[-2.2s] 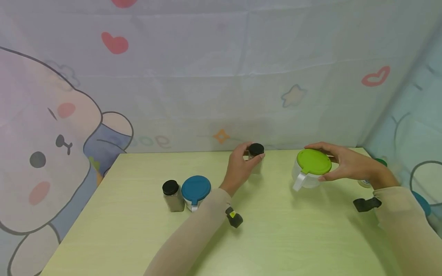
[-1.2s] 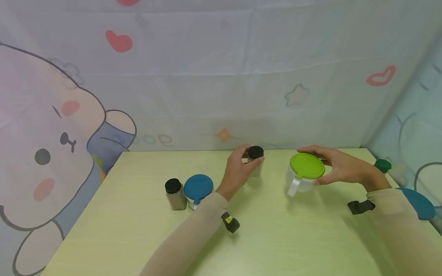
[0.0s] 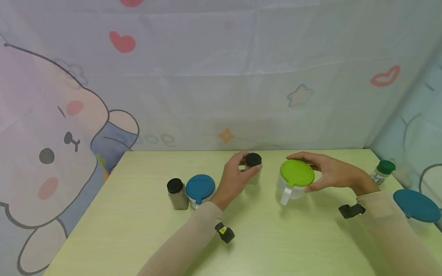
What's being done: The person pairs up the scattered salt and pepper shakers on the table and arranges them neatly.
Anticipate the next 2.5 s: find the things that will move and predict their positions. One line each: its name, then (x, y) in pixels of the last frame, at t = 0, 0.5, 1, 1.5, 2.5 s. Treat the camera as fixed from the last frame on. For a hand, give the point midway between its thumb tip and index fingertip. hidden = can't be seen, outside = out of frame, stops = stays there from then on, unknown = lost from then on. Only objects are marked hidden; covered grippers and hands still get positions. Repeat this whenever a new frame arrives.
black-capped glass spice shaker: (253, 169) (251, 173) (246, 179) (242, 183) (239, 188)
white seasoning jar with lime green lid: (295, 180) (288, 183) (281, 186) (275, 188) (266, 193)
left hand: (255, 159) (252, 164) (248, 168) (244, 171) (240, 177)
right hand: (290, 171) (284, 174) (276, 176) (270, 180) (263, 185)

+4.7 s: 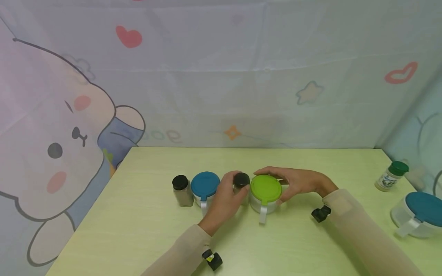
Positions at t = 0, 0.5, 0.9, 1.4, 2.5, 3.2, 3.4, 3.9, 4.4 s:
left hand: (242, 177) (242, 177) (242, 177) (242, 177) (241, 176) (241, 173) (242, 170) (244, 164) (247, 158)
right hand: (262, 185) (262, 185) (263, 185) (263, 185) (262, 184) (262, 183) (262, 182) (266, 177) (272, 173)

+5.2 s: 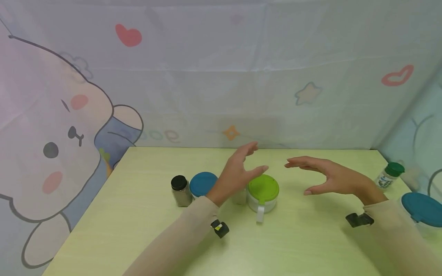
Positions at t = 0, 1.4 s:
left hand: (259, 153) (280, 150)
right hand: (290, 173) (322, 179)

